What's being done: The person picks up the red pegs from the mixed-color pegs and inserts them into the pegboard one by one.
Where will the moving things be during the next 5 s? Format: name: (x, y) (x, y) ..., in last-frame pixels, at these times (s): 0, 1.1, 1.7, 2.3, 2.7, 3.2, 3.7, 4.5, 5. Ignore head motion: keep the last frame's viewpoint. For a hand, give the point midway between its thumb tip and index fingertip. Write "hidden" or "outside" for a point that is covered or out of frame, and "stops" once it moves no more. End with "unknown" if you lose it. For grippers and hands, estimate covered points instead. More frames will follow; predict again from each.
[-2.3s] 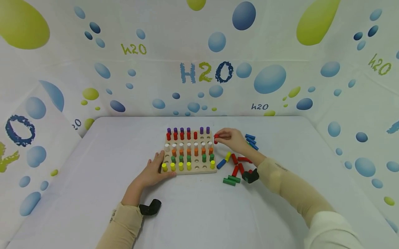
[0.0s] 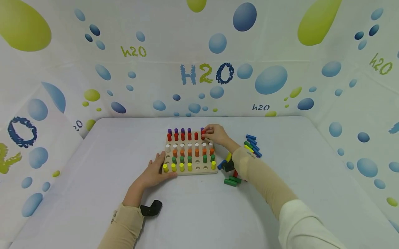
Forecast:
right hand: (198, 134) (201, 134) (205, 138) (212, 146) (215, 151) (220, 156) (225, 164) (229, 172) (230, 179)

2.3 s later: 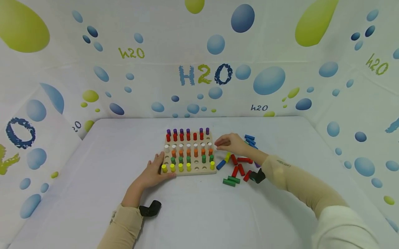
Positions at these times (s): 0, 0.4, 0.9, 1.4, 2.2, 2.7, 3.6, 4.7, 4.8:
red cylindrical peg: (235, 172) (235, 172) (235, 172) (235, 172) (235, 172) (234, 177) (234, 171) (234, 156) (233, 155)
right hand: (211, 146) (214, 151) (219, 156) (224, 164) (227, 172) (229, 179) (228, 173) (228, 157) (227, 156)

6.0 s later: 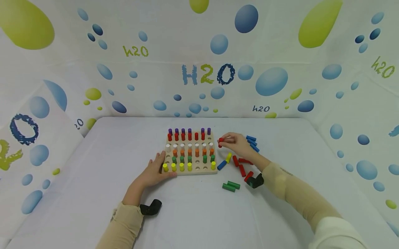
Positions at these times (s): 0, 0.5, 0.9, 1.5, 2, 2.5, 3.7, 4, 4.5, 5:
red cylindrical peg: (221, 142) (216, 136) (212, 135) (210, 134) stops
right hand: (215, 141) (210, 136) (207, 134) (205, 133) (205, 134) (204, 134) (216, 144) (222, 147) (232, 155) (236, 162)

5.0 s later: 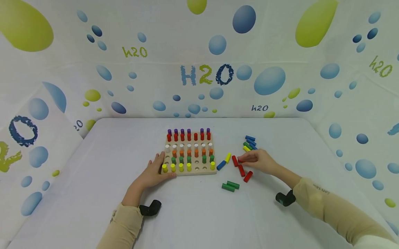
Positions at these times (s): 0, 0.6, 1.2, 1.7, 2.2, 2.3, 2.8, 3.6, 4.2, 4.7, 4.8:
red cylindrical peg: (242, 171) (242, 171) (243, 172) (243, 174) (243, 174) (243, 173) (240, 166) (231, 149) (218, 142) (202, 138) (199, 137)
right hand: (236, 162) (235, 169) (236, 173) (237, 177) (238, 177) (237, 176) (234, 168) (226, 148) (213, 140) (197, 136) (194, 135)

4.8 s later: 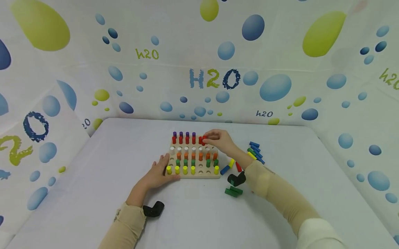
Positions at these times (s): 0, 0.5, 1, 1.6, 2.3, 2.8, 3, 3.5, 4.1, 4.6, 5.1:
red cylindrical peg: (204, 140) (193, 138) (187, 136) (180, 136) (174, 140) (175, 140) (174, 141) stops
right hand: (199, 138) (187, 136) (181, 134) (174, 134) (169, 140) (169, 142) (169, 141) (169, 143) (175, 141) (184, 139) (193, 138)

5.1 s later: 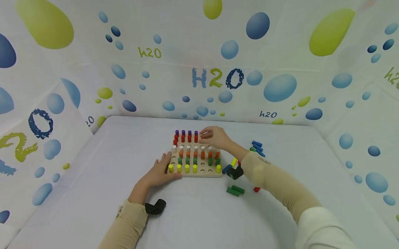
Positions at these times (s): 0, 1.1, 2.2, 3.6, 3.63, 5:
right hand: (194, 138) (219, 145) (237, 152) (240, 165) (240, 165) (238, 162)

